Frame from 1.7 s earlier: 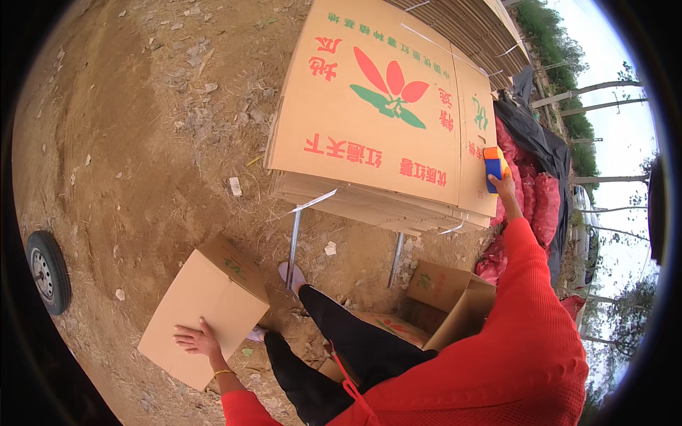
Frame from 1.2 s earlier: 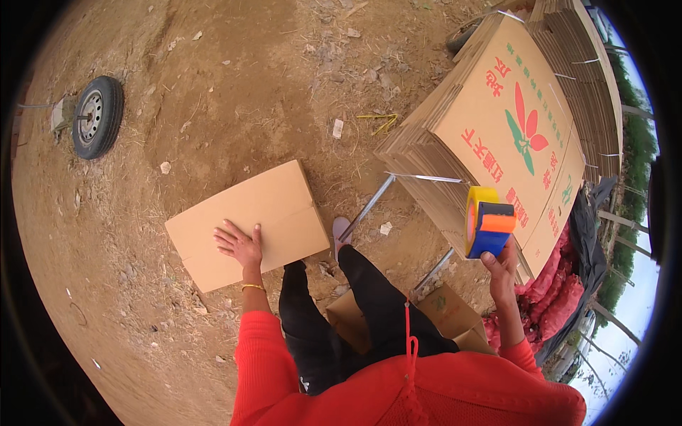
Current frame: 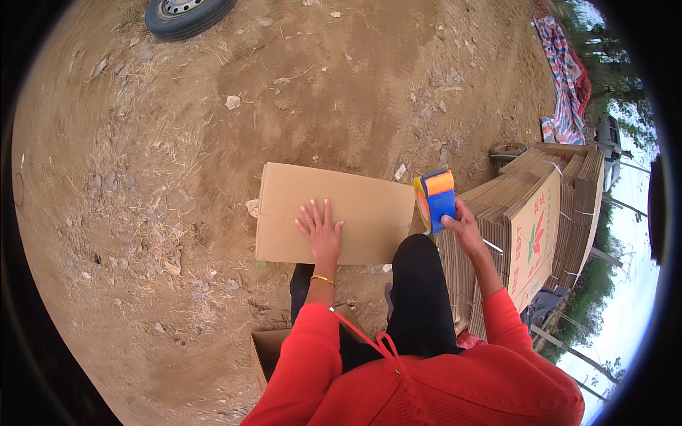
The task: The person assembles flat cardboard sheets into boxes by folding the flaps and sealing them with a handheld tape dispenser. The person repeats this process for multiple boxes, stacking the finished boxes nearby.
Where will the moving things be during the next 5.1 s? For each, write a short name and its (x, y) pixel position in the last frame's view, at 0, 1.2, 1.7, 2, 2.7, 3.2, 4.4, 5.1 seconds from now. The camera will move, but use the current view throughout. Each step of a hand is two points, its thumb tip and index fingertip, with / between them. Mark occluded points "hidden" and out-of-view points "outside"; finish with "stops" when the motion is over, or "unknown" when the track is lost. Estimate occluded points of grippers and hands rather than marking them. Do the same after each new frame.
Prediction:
brown cardboard box: (336, 215) (327, 207) (327, 207) (327, 207) (327, 207) (327, 207) (320, 210) (330, 215)
blue and orange tape dispenser: (437, 200) (356, 222) (329, 234) (321, 239) (330, 238) (334, 237) (337, 235) (350, 231)
left hand: (342, 221)/(326, 199) (317, 210)/(323, 203) (297, 212)/(300, 218) (287, 221)/(290, 226) (225, 197)/(227, 201) (246, 197)/(247, 200) (285, 200)/(265, 198) (313, 203)/(291, 185)
right hand: (442, 215)/(442, 203) (375, 238)/(375, 220) (340, 251)/(346, 230) (331, 254)/(336, 234) (338, 252)/(344, 242) (340, 250)/(348, 240) (341, 245)/(352, 234) (348, 236)/(366, 228)

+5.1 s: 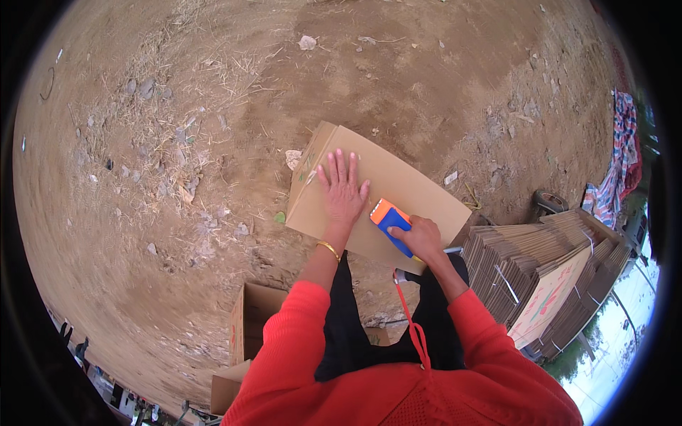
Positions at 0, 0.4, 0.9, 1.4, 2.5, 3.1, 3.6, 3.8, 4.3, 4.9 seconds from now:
brown cardboard box: (375, 197) (380, 201) (384, 207) (384, 205) (407, 200) (402, 199) (395, 200) (392, 200) (370, 197) (358, 197)
blue and orange tape dispenser: (394, 226) (400, 236) (455, 261) (447, 250) (415, 233) (410, 231) (395, 246) (409, 239) (401, 219) (429, 218)
left hand: (366, 181)/(351, 153) (355, 178)/(341, 149) (344, 174)/(332, 146) (349, 182)/(331, 158) (401, 201)/(383, 177) (398, 201)/(380, 177) unknown
right hand: (391, 231)/(410, 229) (402, 246)/(414, 239) (457, 271)/(461, 263) (449, 261)/(454, 252) (418, 246)/(415, 230) (404, 234)/(408, 234) (389, 233)/(391, 235) (402, 235)/(409, 242) (394, 212)/(402, 221) (420, 219)/(426, 228)

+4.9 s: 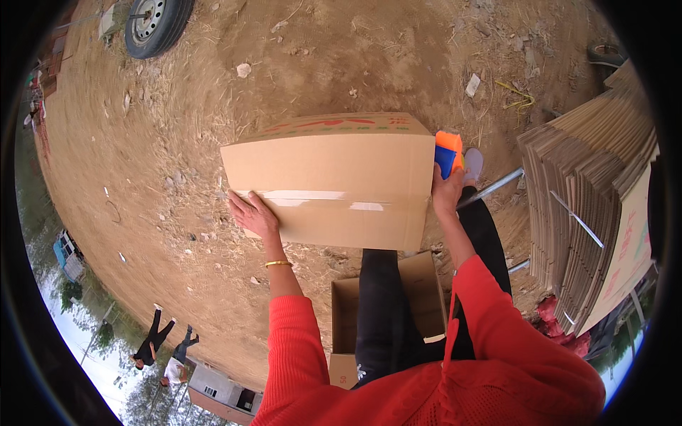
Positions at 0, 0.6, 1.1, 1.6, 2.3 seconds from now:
brown cardboard box: (332, 183) (299, 147) (300, 147) (292, 148) (279, 145)
blue and orange tape dispenser: (449, 155) (386, 45) (391, 47) (435, 85) (402, 172)
left hand: (251, 191)/(229, 191) (255, 207)/(258, 211) (252, 210)/(265, 203) (358, 127)/(342, 95) (368, 142)/(371, 141)
right hand: (434, 163)/(453, 168) (369, 59)/(398, 51) (373, 56)/(400, 58) (424, 98)/(450, 92) (407, 202)/(424, 169)

